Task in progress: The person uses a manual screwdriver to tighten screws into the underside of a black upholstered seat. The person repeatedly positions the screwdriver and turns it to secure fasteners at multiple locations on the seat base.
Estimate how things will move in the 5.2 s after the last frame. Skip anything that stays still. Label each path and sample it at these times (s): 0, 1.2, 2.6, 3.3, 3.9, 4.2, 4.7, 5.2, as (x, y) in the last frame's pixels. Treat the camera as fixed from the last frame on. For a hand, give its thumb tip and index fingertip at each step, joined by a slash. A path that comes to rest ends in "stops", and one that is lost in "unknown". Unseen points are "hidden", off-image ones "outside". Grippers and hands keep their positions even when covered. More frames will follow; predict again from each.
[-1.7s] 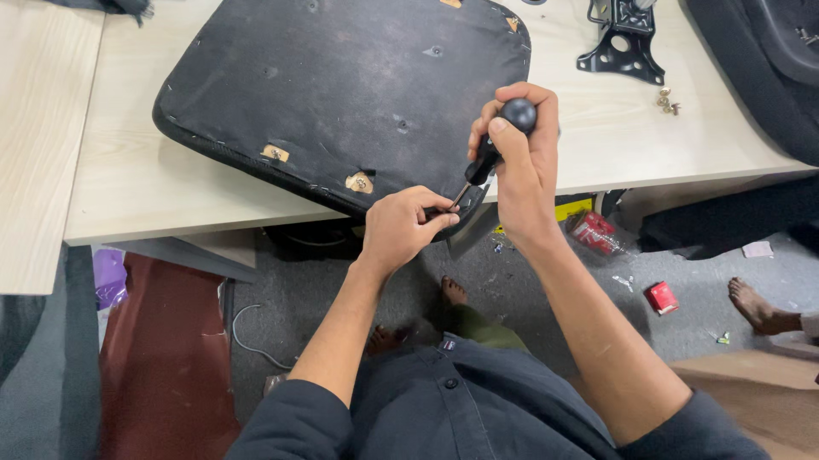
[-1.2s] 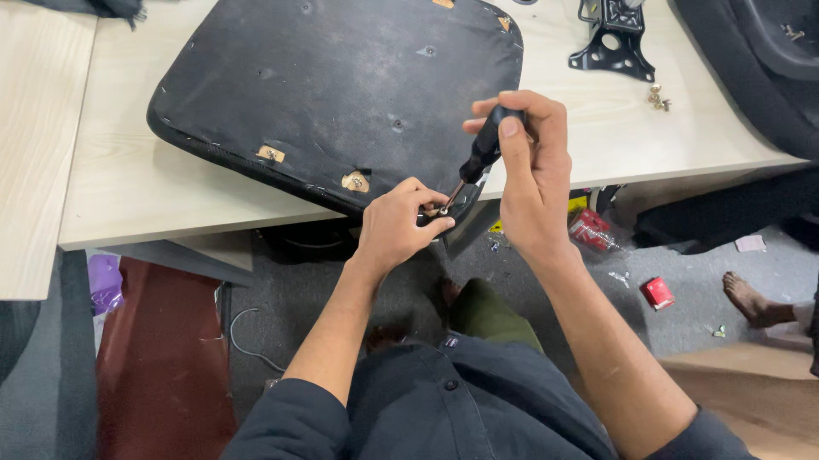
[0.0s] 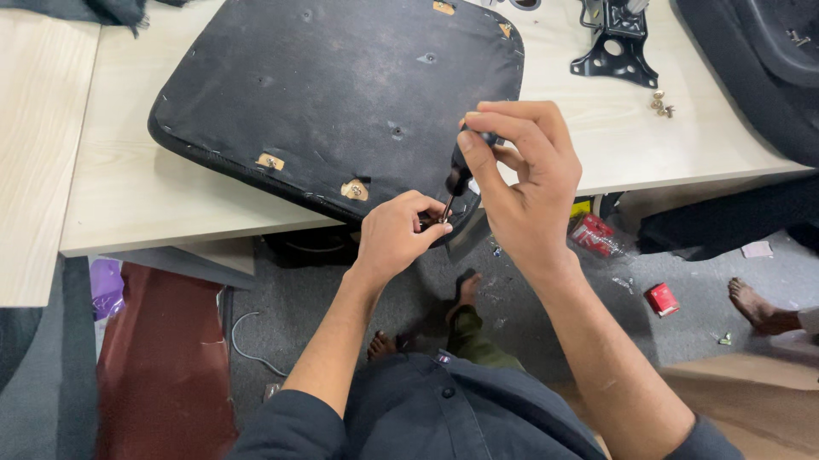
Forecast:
right hand: (466, 135)/(470, 119) (464, 145)/(479, 125) (458, 154)/(479, 134) (485, 151)/(485, 129) (478, 142)/(475, 124) (478, 142)/(480, 126) (493, 151)/(493, 128) (491, 149)/(488, 126)

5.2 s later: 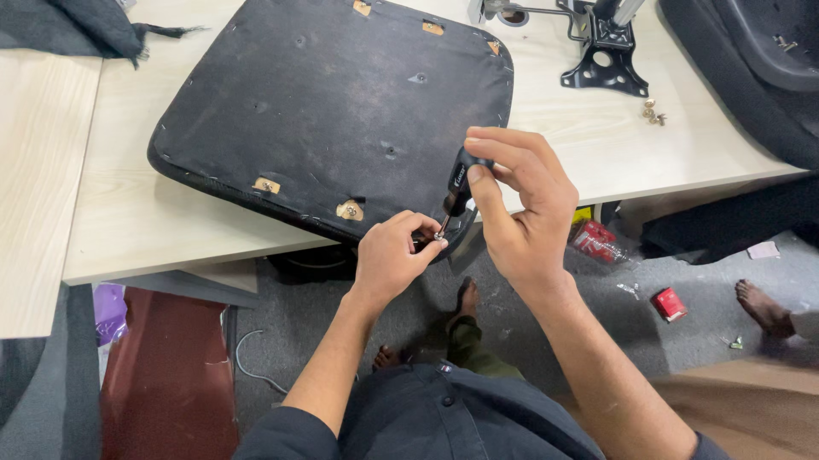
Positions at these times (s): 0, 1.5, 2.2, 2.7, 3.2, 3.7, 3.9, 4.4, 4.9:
left hand: (445, 243)/(437, 232) (466, 209)/(463, 176) (466, 202)/(459, 166) (464, 206)/(458, 166) (464, 211)/(463, 166) (464, 204)/(461, 166) (465, 207)/(459, 164) (467, 206)/(464, 166) (467, 198)/(461, 164)
right hand: (476, 166)/(471, 145) (467, 171)/(476, 143) (460, 173)/(467, 143) (456, 173)/(472, 144) (465, 165)/(471, 137) (481, 175)/(481, 144) (460, 169)/(470, 140) (476, 168)/(480, 134) (456, 176)/(472, 145)

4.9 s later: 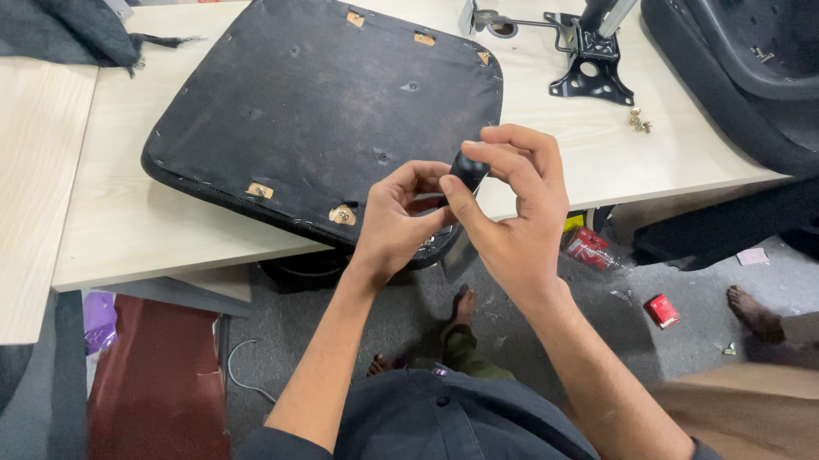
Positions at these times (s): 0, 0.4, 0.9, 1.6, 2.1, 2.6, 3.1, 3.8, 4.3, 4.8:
right hand: (453, 182)/(469, 152) (454, 183)/(471, 145) (464, 174)/(475, 142) (456, 172)/(469, 143) (471, 171)/(478, 136) (453, 180)/(469, 148) (459, 174)/(470, 141) (459, 175)/(473, 142) (461, 171)/(474, 141) (470, 171)/(480, 132)

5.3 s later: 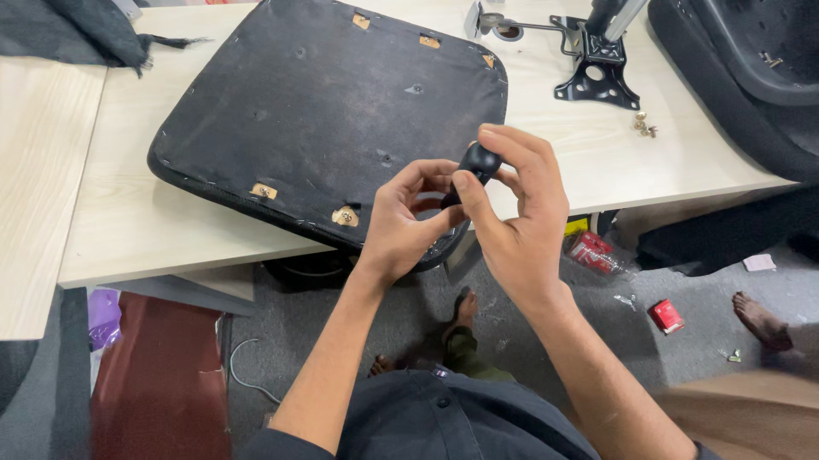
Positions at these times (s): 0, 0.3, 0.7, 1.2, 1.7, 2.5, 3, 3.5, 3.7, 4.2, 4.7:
black-handled screwdriver: (466, 179) (469, 177) (470, 177) (466, 181) (466, 184) (471, 185) (468, 185) (466, 184) (460, 196) (431, 167) (357, 185)
left hand: (470, 208)/(462, 170) (470, 210)/(466, 171) (470, 213)/(467, 172) (469, 208)/(461, 173) (474, 215)/(466, 176) (480, 225)/(468, 174) (476, 216)/(469, 176) (475, 212)/(466, 177) (477, 222)/(469, 184) (457, 192)/(442, 172) (366, 181)/(375, 187)
right hand: (464, 181)/(483, 140) (480, 171)/(491, 134) (481, 170)/(492, 131) (464, 181)/(481, 145) (469, 172)/(483, 142) (473, 176)/(488, 150) (478, 182)/(488, 149) (476, 182)/(486, 150) (478, 183)/(471, 162) (451, 234)/(450, 202) (426, 245)/(432, 240)

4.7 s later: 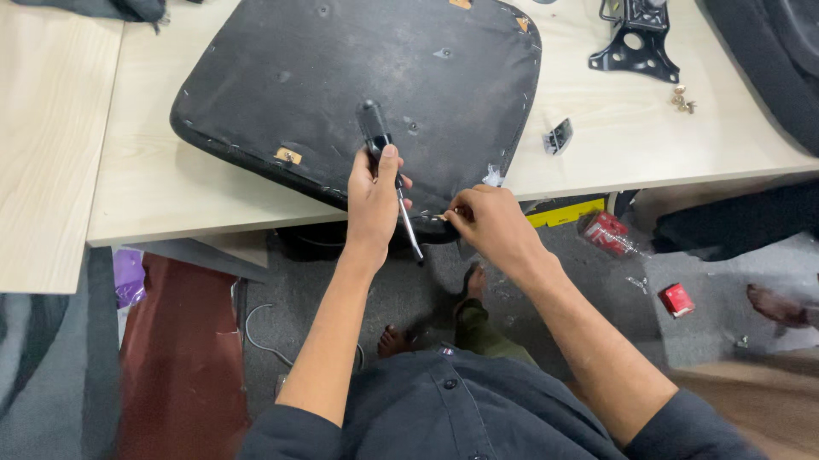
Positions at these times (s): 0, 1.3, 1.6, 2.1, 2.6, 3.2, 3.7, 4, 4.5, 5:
black-handled screwdriver: (381, 151) (394, 183) (371, 187) (356, 160) (369, 145) (383, 137) (370, 134) (354, 129) (333, 127) (345, 128)
long silver screw: (443, 216) (423, 209) (416, 162) (407, 133) (403, 136) (397, 140) stops
silver screw: (369, 184) (369, 184) (369, 184) (369, 184) (369, 184) (369, 184) (361, 191) (364, 192) (326, 185) (337, 188)
left hand: (391, 146)/(399, 154) (413, 187)/(401, 193) (390, 189)/(375, 189) (374, 165)/(360, 156) (376, 162)/(366, 144) (366, 216)/(371, 196) (371, 204)/(373, 195) (376, 206)/(378, 195) (356, 192)/(357, 150) (358, 162)/(367, 130)
right hand: (449, 215)/(454, 209) (436, 213)/(423, 193) (416, 158)/(415, 148) (397, 114)/(412, 100) (371, 123)/(390, 100) (394, 127)/(429, 83) (365, 124)/(400, 95) (340, 113)/(366, 86) (323, 114)/(332, 76) (341, 111)/(332, 85)

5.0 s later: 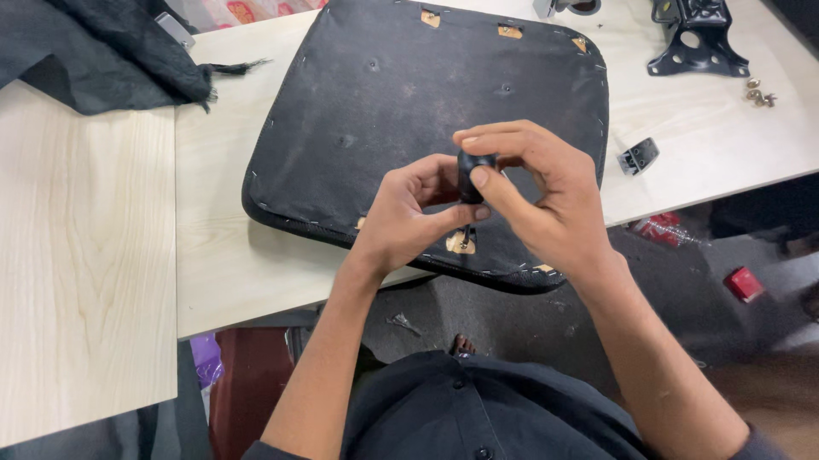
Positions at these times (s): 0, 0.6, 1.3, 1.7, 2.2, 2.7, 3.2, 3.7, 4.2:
left hand: (482, 214)/(482, 178) (484, 206)/(476, 166) (468, 249)/(463, 241) (470, 247)/(462, 218) (483, 221)/(482, 187) (488, 217)/(477, 167) (485, 212)/(478, 166) (485, 210)/(477, 168) (485, 209)/(471, 172)

